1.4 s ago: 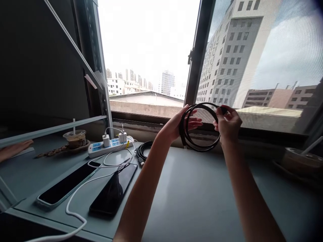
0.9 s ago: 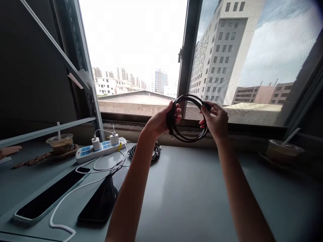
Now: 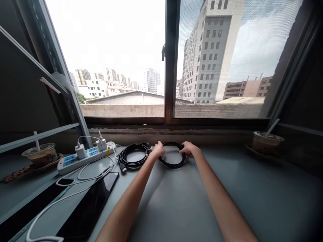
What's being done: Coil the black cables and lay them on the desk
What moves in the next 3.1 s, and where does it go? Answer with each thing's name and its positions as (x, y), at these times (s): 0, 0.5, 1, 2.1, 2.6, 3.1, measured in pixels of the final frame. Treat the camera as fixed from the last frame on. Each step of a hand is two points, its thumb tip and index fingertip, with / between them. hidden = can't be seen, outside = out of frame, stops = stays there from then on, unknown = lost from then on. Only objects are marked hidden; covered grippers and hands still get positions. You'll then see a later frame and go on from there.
left hand: (168, 148)/(163, 145) (173, 144)/(171, 142) (171, 132)/(171, 134) (150, 145)/(147, 144) unknown
right hand: (179, 150)/(180, 148) (184, 144)/(186, 141) unknown

